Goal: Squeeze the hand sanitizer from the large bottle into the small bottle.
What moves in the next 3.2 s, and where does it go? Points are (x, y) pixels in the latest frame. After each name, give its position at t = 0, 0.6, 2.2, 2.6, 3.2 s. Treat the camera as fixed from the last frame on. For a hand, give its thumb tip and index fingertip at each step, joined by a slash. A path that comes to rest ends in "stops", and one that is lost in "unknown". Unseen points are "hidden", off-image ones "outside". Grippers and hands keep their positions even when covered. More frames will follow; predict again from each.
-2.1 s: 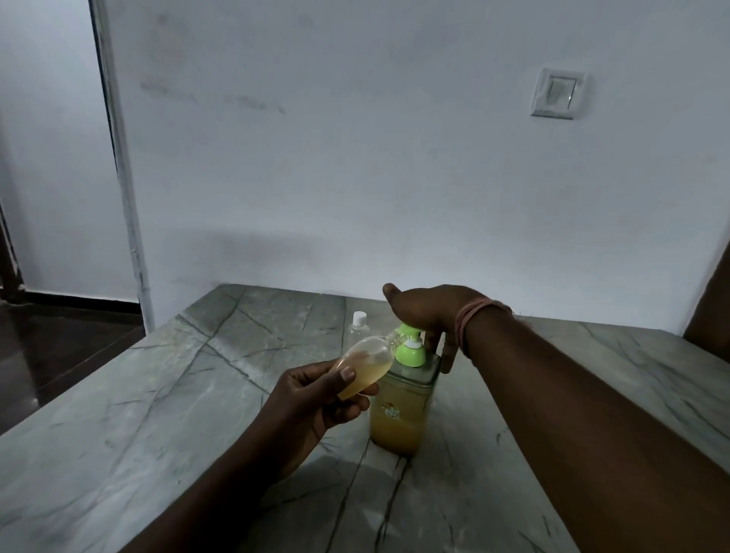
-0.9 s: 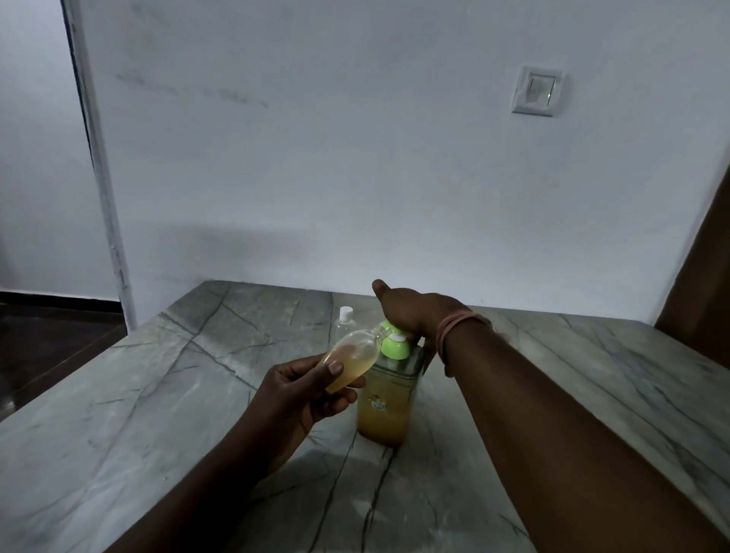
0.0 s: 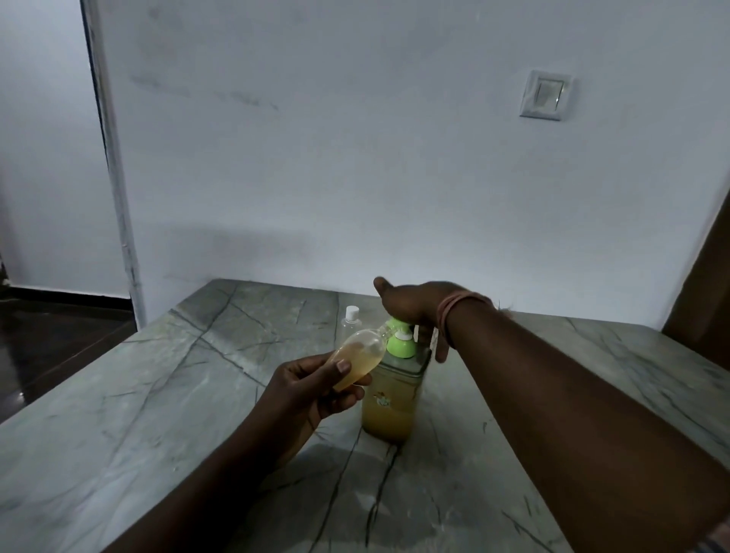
right hand: (381, 280)/(394, 287) (379, 279)/(393, 291) (384, 282)/(395, 291) (391, 300)/(394, 307) (394, 297)/(395, 308)

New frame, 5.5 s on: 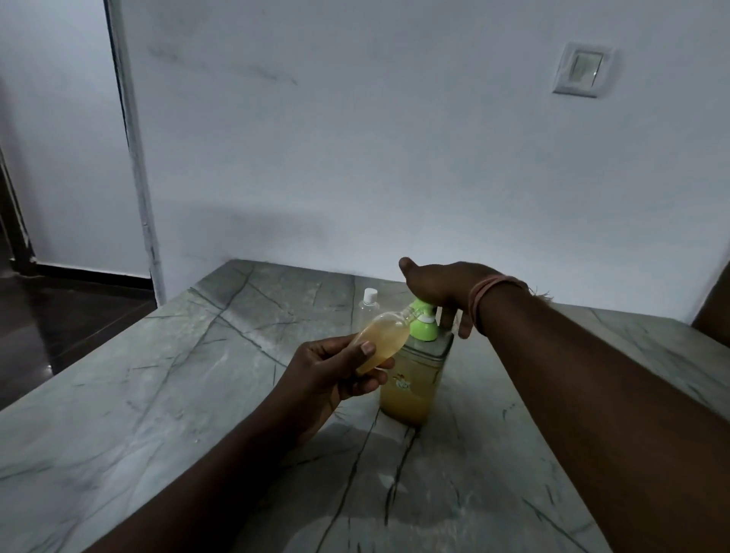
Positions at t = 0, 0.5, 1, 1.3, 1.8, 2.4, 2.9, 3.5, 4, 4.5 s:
right hand: (402, 260)/(418, 272) (407, 265)/(415, 274) (408, 270)/(415, 276) (424, 290)/(422, 300) (423, 297)/(423, 305) (428, 298)/(424, 305) (427, 299)/(422, 313) (429, 288)/(426, 293) (427, 299)/(423, 314) (418, 278)/(416, 297)

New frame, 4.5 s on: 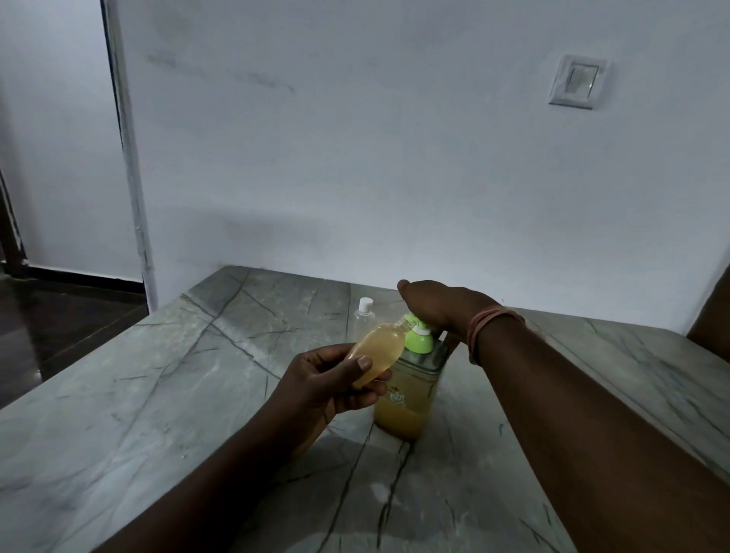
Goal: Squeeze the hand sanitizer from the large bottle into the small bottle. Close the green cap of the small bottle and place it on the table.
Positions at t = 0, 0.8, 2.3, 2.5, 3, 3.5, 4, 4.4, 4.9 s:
small oval bottle of yellow sanitizer: (376, 353) (374, 355) (294, 318) (307, 321) (313, 323) stops
green bottle cap: hidden hidden (330, 310) (331, 272) (330, 284) (326, 288) (321, 282) (320, 288) (316, 286)
left hand: (364, 362)/(376, 352) (361, 366)/(376, 350) (294, 330)/(295, 318) (304, 331)/(309, 321) (308, 333)/(313, 321) (303, 331)/(310, 314) (301, 330)/(308, 313) (301, 330)/(310, 316) (318, 336)/(313, 311)
right hand: (412, 288)/(411, 307) (423, 262)/(409, 292) (324, 310)/(324, 285) (334, 280)/(329, 253) (341, 283)/(315, 278) (314, 275)/(330, 289) (307, 263)/(344, 295) (302, 272)/(338, 283) (317, 274)/(358, 301)

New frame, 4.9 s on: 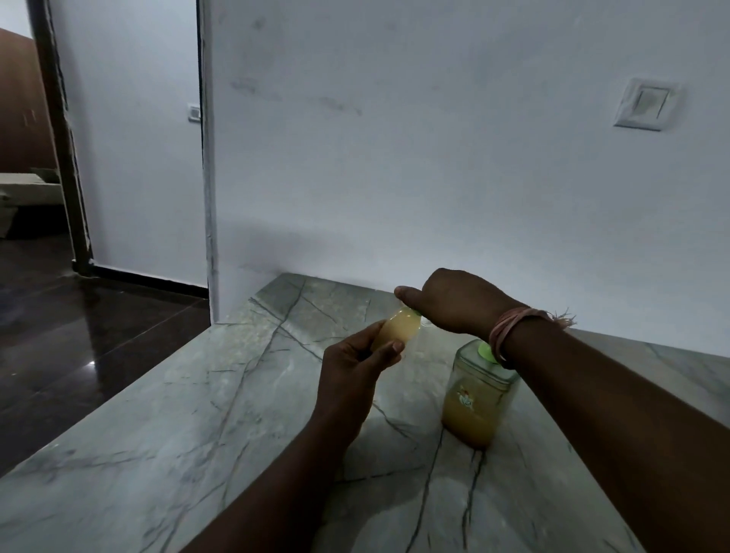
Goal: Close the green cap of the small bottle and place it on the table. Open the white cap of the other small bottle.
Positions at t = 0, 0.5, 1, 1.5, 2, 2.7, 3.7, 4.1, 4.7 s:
small oval bottle of yellow sanitizer: (397, 331) (402, 334) (375, 316) (382, 325) (390, 328) (387, 334) stops
green bottle cap: (398, 297) (391, 295) (385, 294) (386, 305) (392, 307) stops
small clear flat-shouldered bottle: (426, 333) (426, 333) (426, 333) (426, 333) (426, 333) hidden (381, 354) (395, 354) (383, 347)
white bottle cap: (428, 316) (428, 316) (428, 316) (428, 316) (428, 316) (462, 343) hidden hidden (418, 324)
left hand: (399, 344)/(393, 320) (388, 339)/(395, 327) (372, 341)/(373, 323) (356, 366)/(343, 323) (362, 366)/(357, 324) (362, 363)/(359, 324) (385, 340)/(397, 316) (400, 339)/(413, 335) (377, 325)/(404, 335)
right hand: (399, 286)/(437, 313) (377, 277)/(417, 292) (347, 311)/(382, 314) (370, 328)/(389, 322) (379, 316)/(405, 315) (431, 352)/(454, 342) (398, 309)/(420, 304) (399, 302)/(423, 329) (391, 299)/(410, 315)

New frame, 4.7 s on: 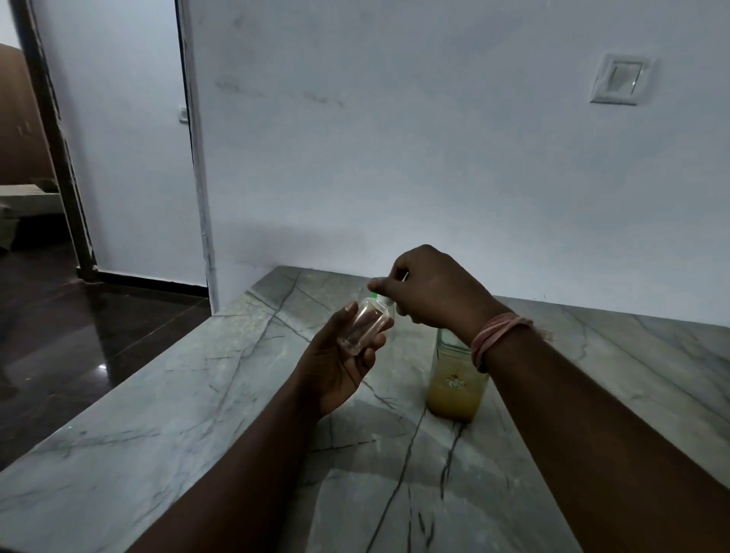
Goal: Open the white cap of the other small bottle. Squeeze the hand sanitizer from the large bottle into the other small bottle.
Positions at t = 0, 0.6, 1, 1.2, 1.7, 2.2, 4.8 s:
small clear flat-shouldered bottle: (364, 325) (342, 317) (326, 313) (336, 312) (352, 311) (417, 330) (431, 319)
white bottle cap: (386, 299) (376, 290) (373, 341) (372, 359) (373, 365) hidden hidden
left hand: (357, 305)/(385, 314) (336, 300)/(363, 309) (319, 301)/(341, 304) (329, 300)/(346, 302) (347, 304)/(365, 300) (413, 334)/(423, 320) (407, 327)/(419, 315)
right hand: (367, 280)/(386, 294) (378, 296)/(369, 280) (364, 359)/(369, 351) (368, 361)/(373, 351) (399, 263)/(393, 266) (456, 275)/(452, 305) (443, 289)/(438, 300)

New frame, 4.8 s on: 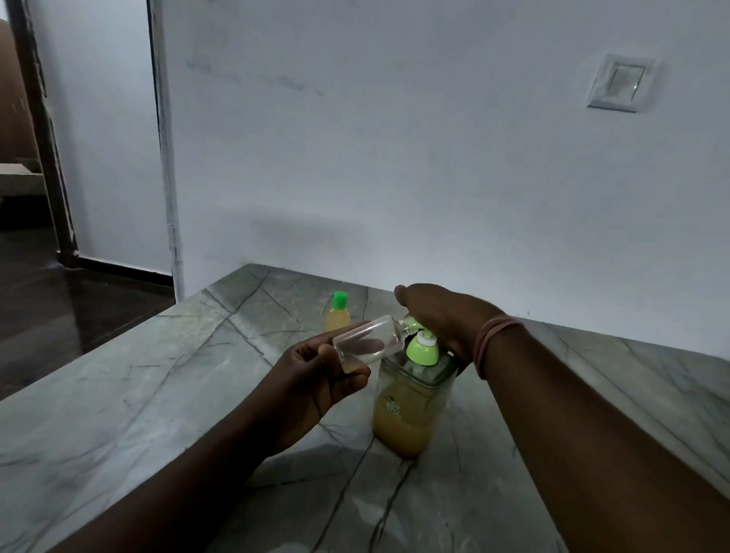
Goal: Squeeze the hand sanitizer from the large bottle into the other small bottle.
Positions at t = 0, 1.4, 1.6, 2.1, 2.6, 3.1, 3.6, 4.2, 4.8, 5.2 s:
right hand: (405, 302)/(401, 314) (401, 274)/(410, 297) (403, 278)/(410, 297) (397, 277)/(409, 297) (397, 278)/(409, 304) (395, 278)/(391, 310) (404, 277)/(399, 316) (426, 290)/(426, 301) (421, 279)/(424, 296) (415, 282)/(420, 292)

